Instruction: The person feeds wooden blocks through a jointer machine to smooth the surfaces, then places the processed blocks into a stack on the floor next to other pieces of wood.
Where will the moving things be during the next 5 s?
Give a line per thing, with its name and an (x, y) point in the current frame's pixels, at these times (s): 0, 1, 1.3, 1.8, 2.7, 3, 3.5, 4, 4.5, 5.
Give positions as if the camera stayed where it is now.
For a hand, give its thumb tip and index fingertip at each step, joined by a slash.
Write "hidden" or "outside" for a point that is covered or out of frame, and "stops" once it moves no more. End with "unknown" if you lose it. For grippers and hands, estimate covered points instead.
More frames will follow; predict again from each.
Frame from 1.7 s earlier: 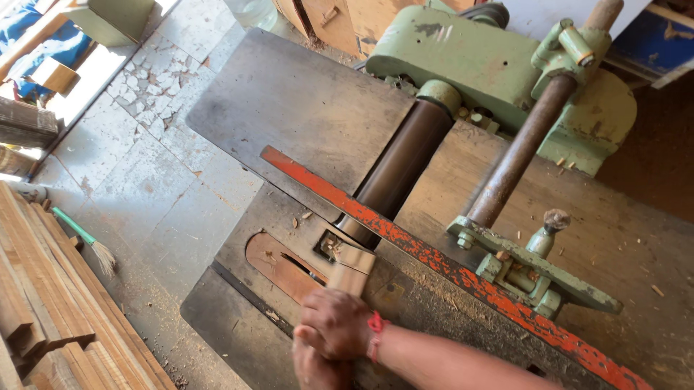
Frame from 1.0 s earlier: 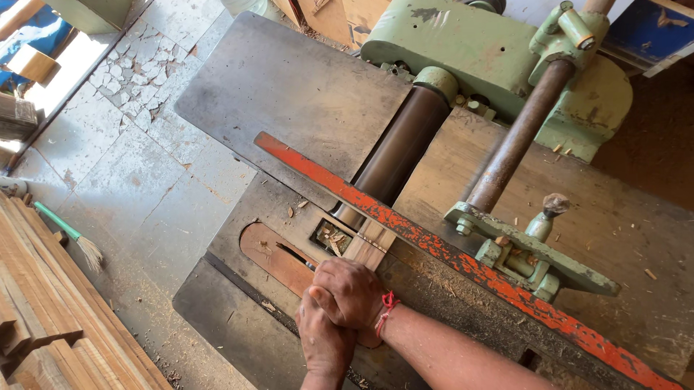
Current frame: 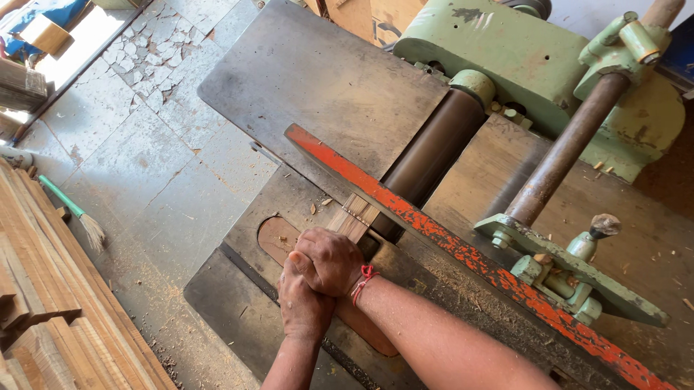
wooden block with notched end: (345, 229) (395, 274) (368, 253) (320, 249) (377, 323) (382, 286) (371, 251) (354, 238) (350, 262) (392, 264)
left hand: (329, 271)/(322, 262) (383, 322)/(367, 297) (352, 300)/(341, 282) (318, 296)/(302, 284) (370, 361)/(346, 334) (370, 332)/(354, 309) (359, 296)/(351, 285) (345, 285)/(337, 273) (348, 306)/(337, 294) (388, 311)/(374, 292)
right hand: (290, 255)/(301, 256) (344, 306)/(349, 301) (316, 283)/(322, 277) (271, 274)/(288, 283) (321, 369)/(324, 360) (330, 315)/(336, 310) (320, 272)/(330, 278) (304, 264)/(314, 268) (300, 296)/(312, 295) (345, 289)/(352, 289)

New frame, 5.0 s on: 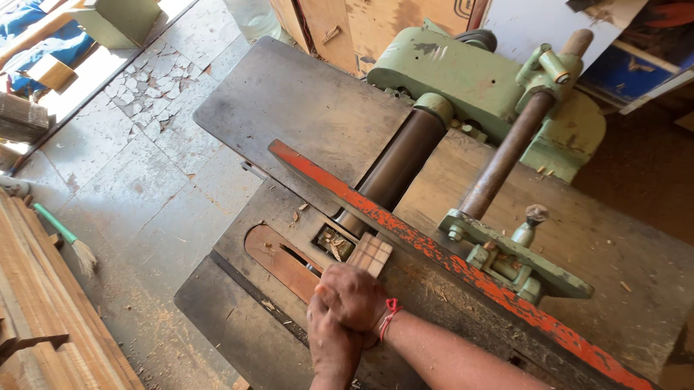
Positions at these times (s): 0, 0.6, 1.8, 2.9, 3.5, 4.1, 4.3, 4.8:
wooden block with notched end: (363, 264) (419, 309) (354, 255) (321, 237) (307, 265) (343, 310) (349, 301) (349, 273)
left hand: (360, 310)/(347, 292) (395, 350)/(388, 322) (342, 299)/(324, 277) (307, 282)/(294, 264) (289, 306)/(288, 294) (340, 358)/(326, 334) (347, 343)/(333, 323) (344, 314)/(334, 296)
right hand: (318, 287)/(326, 289) (370, 324)/(373, 327) (306, 271)/(316, 276) (270, 248)/(284, 258) (258, 288)/(268, 284) (303, 363)/(306, 348) (294, 338)/(304, 332) (300, 291)/(307, 296)

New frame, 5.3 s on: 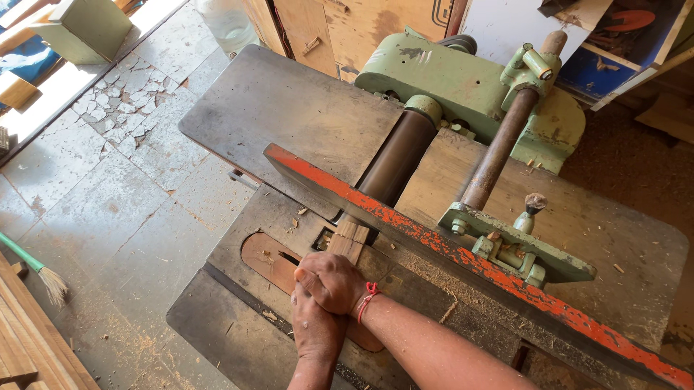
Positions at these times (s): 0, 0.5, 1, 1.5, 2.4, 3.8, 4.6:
wooden block with notched end: (344, 249) (335, 244) (319, 255) (360, 273) (395, 285) (343, 248) (335, 241)
left hand: (341, 294)/(322, 274) (334, 288)/(319, 274) (323, 301)/(309, 290) (368, 325)/(351, 305) (383, 337)/(371, 306) (335, 296)/(313, 268) (325, 290)/(304, 261)
right hand: (297, 272)/(305, 279) (287, 267)/(296, 274) (273, 282)/(287, 291) (319, 306)/(326, 308) (350, 305)/(352, 309) (295, 260)/(304, 270) (284, 250)/(291, 259)

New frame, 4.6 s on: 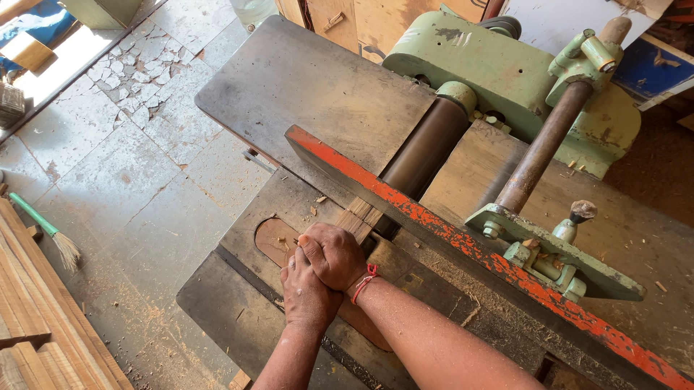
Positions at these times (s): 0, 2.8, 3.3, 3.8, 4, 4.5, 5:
wooden block with notched end: (352, 227) outside outside outside hidden hidden hidden
left hand: (340, 277)/(318, 246) outside outside outside outside outside outside

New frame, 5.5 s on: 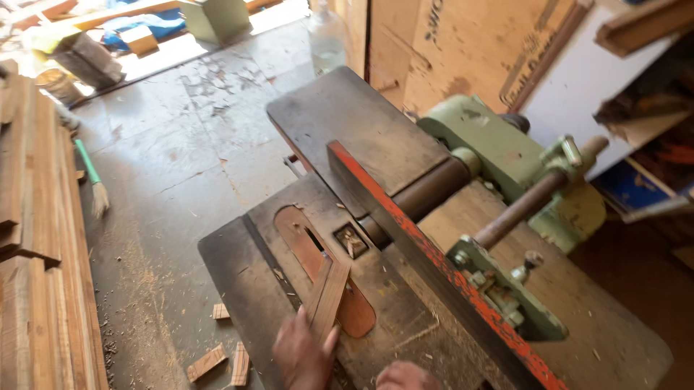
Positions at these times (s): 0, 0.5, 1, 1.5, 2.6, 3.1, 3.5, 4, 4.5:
wooden block with scored ends: (326, 300) (442, 371) (379, 287) (376, 264) (358, 234) (349, 235) (391, 274) (385, 252) (371, 229)
left hand: (336, 334)/(299, 307) (389, 370)/(393, 344) (354, 326)/(338, 302) (351, 297)/(336, 278) (338, 268)/(320, 255) (332, 270)/(312, 257) (364, 314)/(347, 288) (365, 294)/(352, 271) (340, 262)/(334, 247)
right hand: outside (381, 379)/(388, 375) (326, 291)/(328, 285) (326, 263)/(333, 270) (309, 236)/(316, 246) (299, 244)/(308, 254) (340, 280)/(343, 284) (338, 252)/(342, 262) (321, 223)/(328, 237)

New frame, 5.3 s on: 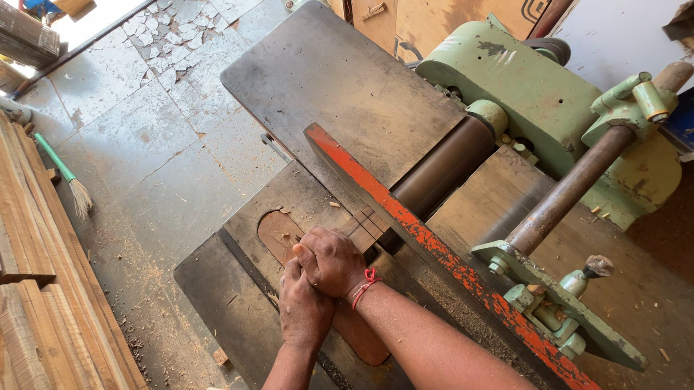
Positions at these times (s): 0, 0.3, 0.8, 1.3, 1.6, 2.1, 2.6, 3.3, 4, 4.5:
wooden block with scored ends: (356, 234) (354, 231) (341, 223) (351, 287) (348, 304) (368, 321) (388, 301) (370, 257) (353, 237) (361, 275)
left hand: (327, 277)/(319, 260) (324, 273)/(317, 256) (319, 267)/(309, 252) (323, 340)/(293, 310) (332, 347)/(314, 337) (341, 370)/(354, 355) (364, 334)/(348, 315) (357, 303)/(339, 287) (342, 283)/(324, 268) (349, 324)/(337, 307)
right hand: (294, 245)/(306, 251) (292, 242)/(302, 246) (284, 239)/(293, 243) (300, 345)/(301, 327) (321, 384)/(322, 361) outside (326, 347)/(330, 333) (314, 290)/(318, 285) (298, 269)/(304, 267) (307, 323)/(311, 310)

